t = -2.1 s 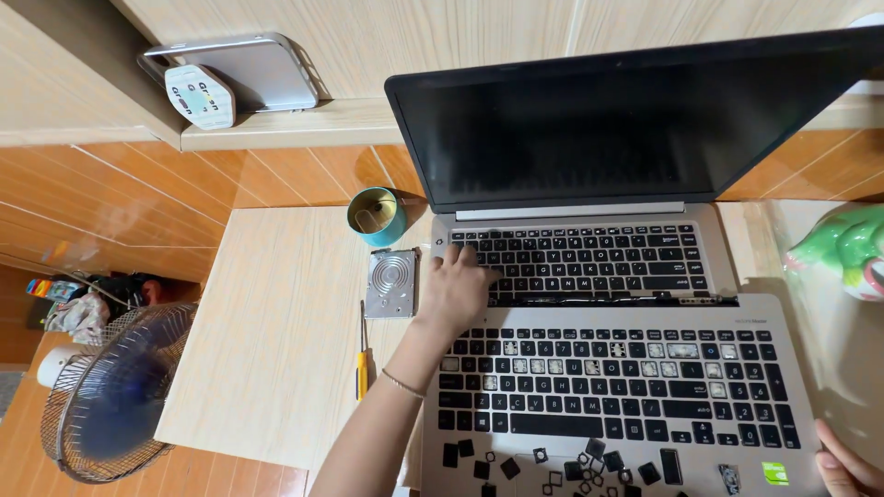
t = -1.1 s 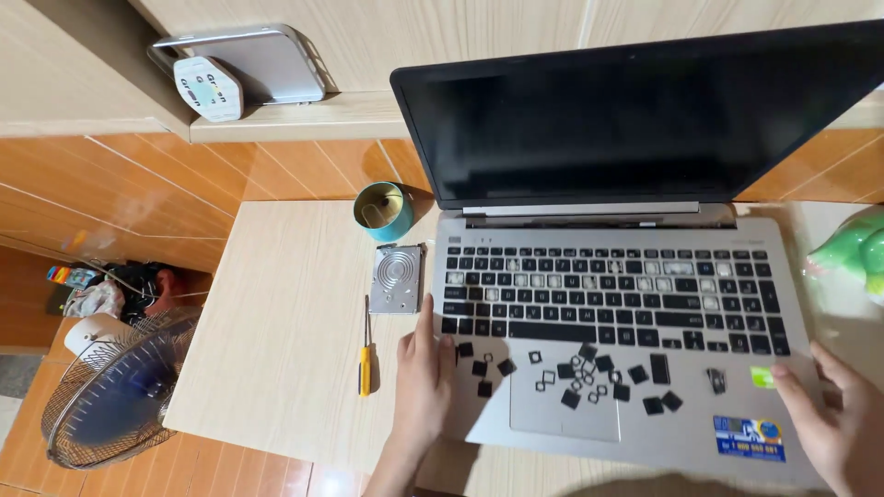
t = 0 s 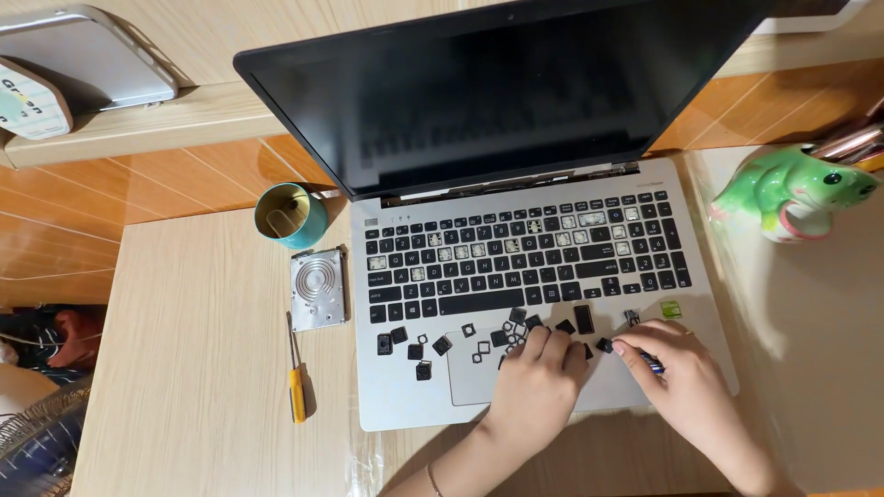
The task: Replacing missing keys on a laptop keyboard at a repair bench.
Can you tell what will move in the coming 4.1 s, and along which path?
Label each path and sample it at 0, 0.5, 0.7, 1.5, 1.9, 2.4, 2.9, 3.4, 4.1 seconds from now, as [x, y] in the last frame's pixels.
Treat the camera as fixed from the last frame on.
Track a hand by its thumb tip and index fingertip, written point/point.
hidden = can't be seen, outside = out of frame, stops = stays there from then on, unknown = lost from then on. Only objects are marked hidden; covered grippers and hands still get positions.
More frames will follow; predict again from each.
long black keycap: [584, 319] [584, 319] [584, 319] [601, 315] [600, 332] [600, 332] [600, 332] hidden hidden
wide black keycap with hinge clip: [631, 318] [631, 318] [631, 318] [631, 318] [631, 318] [640, 320] [578, 326] hidden hidden
left hand: [565, 378]/[571, 352] [572, 358]/[562, 357] [543, 341]/[542, 337] [549, 339]/[553, 337] [544, 345]/[550, 344] [561, 334]/[564, 330] [572, 332]/[576, 317] [562, 336]/[586, 306] [508, 359]/[510, 340]
right hand: [620, 351]/[623, 338] [618, 342]/[624, 331] [603, 337]/[599, 318] [616, 319]/[619, 314] [651, 331]/[648, 308] [654, 333]/[648, 320] [599, 351]/[598, 324] [593, 340]/[593, 332] [574, 362]/[577, 355]

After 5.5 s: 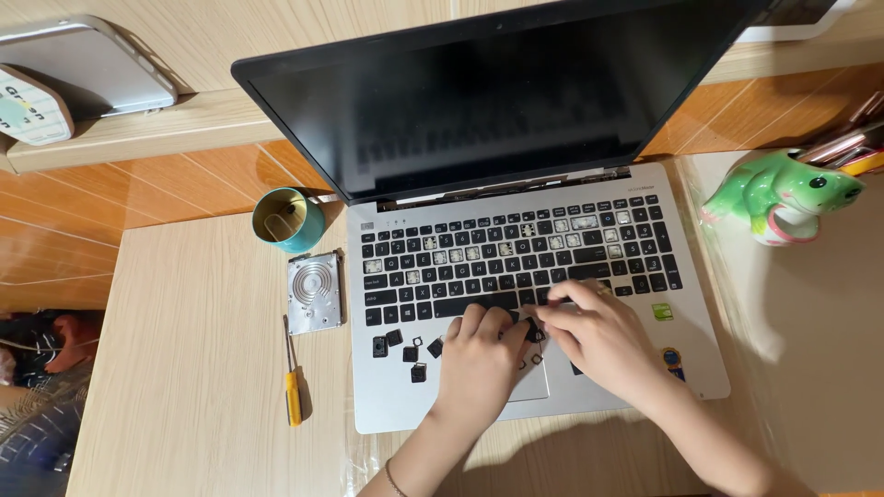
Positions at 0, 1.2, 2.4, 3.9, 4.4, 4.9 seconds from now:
left hand: [521, 346]/[520, 331] [475, 371]/[476, 358] [520, 337]/[526, 329] [486, 380]/[488, 367] [459, 418]/[462, 393] [409, 400]/[411, 381]
right hand: [548, 328]/[541, 319] [549, 335]/[547, 326] [576, 347]/[560, 333] [513, 341]/[500, 330] [492, 358]/[491, 343] [491, 325]/[492, 320]

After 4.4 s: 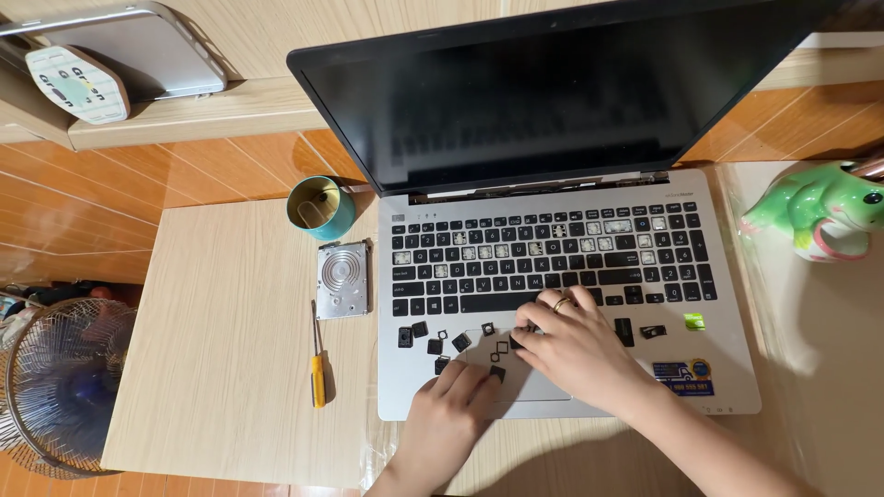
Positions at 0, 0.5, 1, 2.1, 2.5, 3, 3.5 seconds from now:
left hand: [485, 411]/[489, 386] [436, 389]/[439, 371] [456, 353]/[451, 339] [425, 360]/[424, 349] [386, 387]/[394, 366] [392, 350]/[391, 330] [390, 356]/[391, 341]
right hand: [520, 354]/[519, 339] [520, 322]/[521, 317] [525, 344]/[523, 334] [516, 347]/[519, 332] [504, 345]/[509, 334] [437, 376]/[436, 361] [439, 374]/[444, 369]

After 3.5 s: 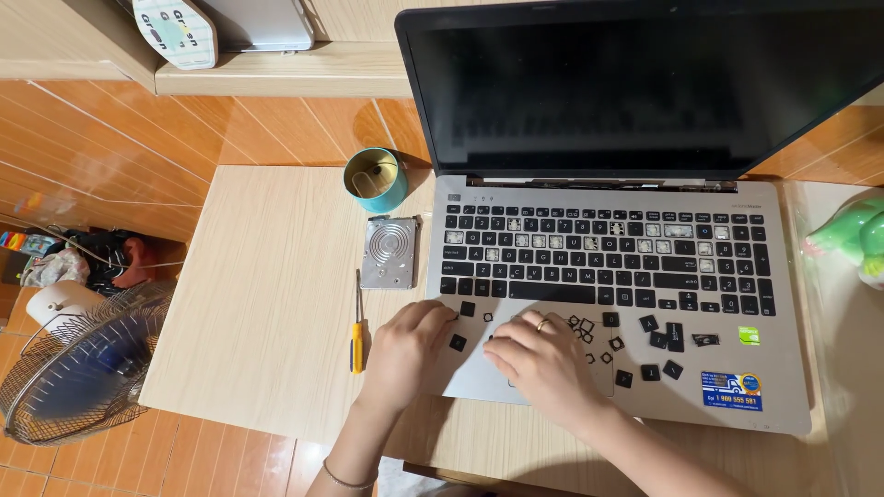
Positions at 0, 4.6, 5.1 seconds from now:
square black keycap: hidden [610, 415] [592, 400]
right hand: [488, 356]/[493, 352] [640, 404]/[631, 426] [613, 422]/[600, 412]

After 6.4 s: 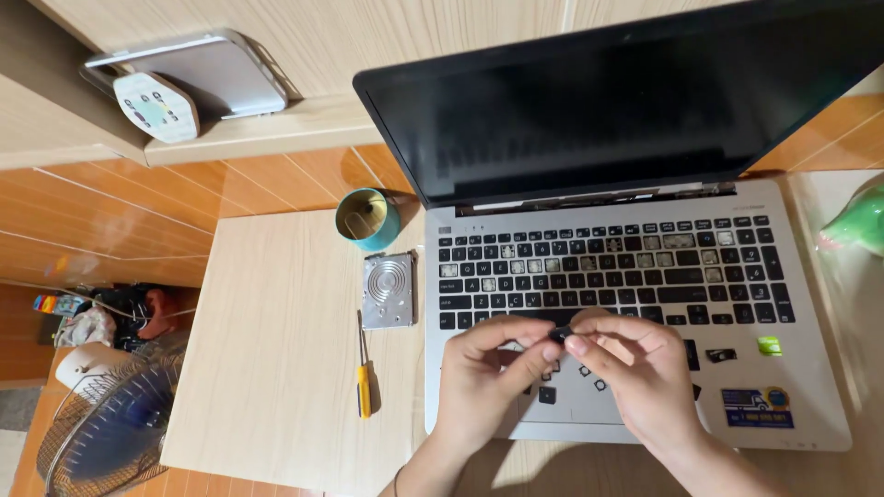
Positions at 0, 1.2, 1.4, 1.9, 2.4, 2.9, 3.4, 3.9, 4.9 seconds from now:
square black keycap: [559, 334] outside [551, 418] [477, 290] [481, 289] hidden hidden hidden [484, 289]
left hand: [550, 352]/[550, 330] [528, 492]/[569, 488] [505, 378]/[499, 368] [466, 289]/[465, 286] [472, 289]/[472, 288] [478, 287]/[480, 291] [482, 288]/[471, 280] [457, 333]/[475, 289] [347, 377]/[348, 359]
right hand: [580, 347]/[576, 331] [633, 477]/[632, 474] [583, 377]/[588, 356] [542, 314]/[513, 299] [540, 320]/[501, 294] [539, 317]/[499, 289] [544, 315]/[501, 285] [538, 319]/[495, 288] [535, 318]/[476, 289]

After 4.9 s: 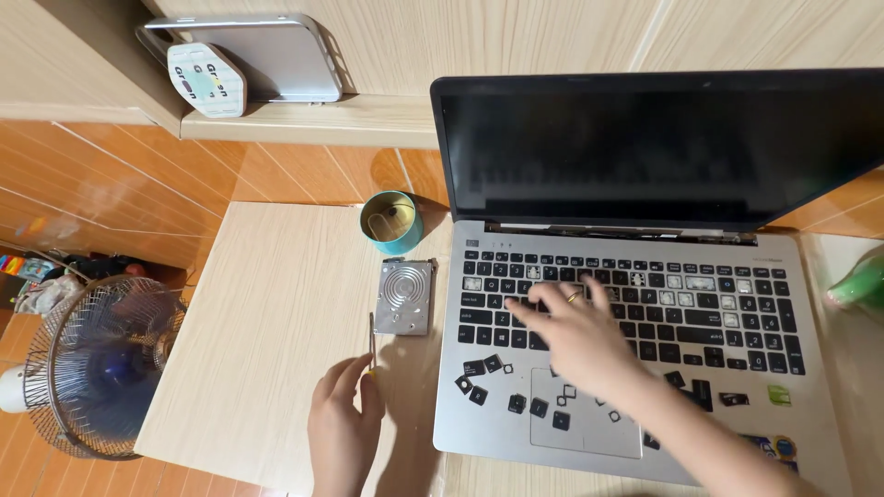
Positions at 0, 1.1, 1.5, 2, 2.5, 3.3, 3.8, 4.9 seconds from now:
left hand: [367, 376]/[368, 357] [488, 327]/[504, 296] [498, 334]/[505, 298] [504, 337]/[511, 297] [522, 330]/[525, 297] [511, 328]/[525, 297] [538, 429]/[547, 410] [599, 456]/[595, 433]
right hand: [563, 337]/[505, 301] [562, 338]/[551, 296] [539, 346]/[538, 311] [550, 346]/[544, 307] [557, 344]/[561, 316] [625, 346]/[617, 324] [600, 445]/[599, 432] [658, 448]/[661, 425]

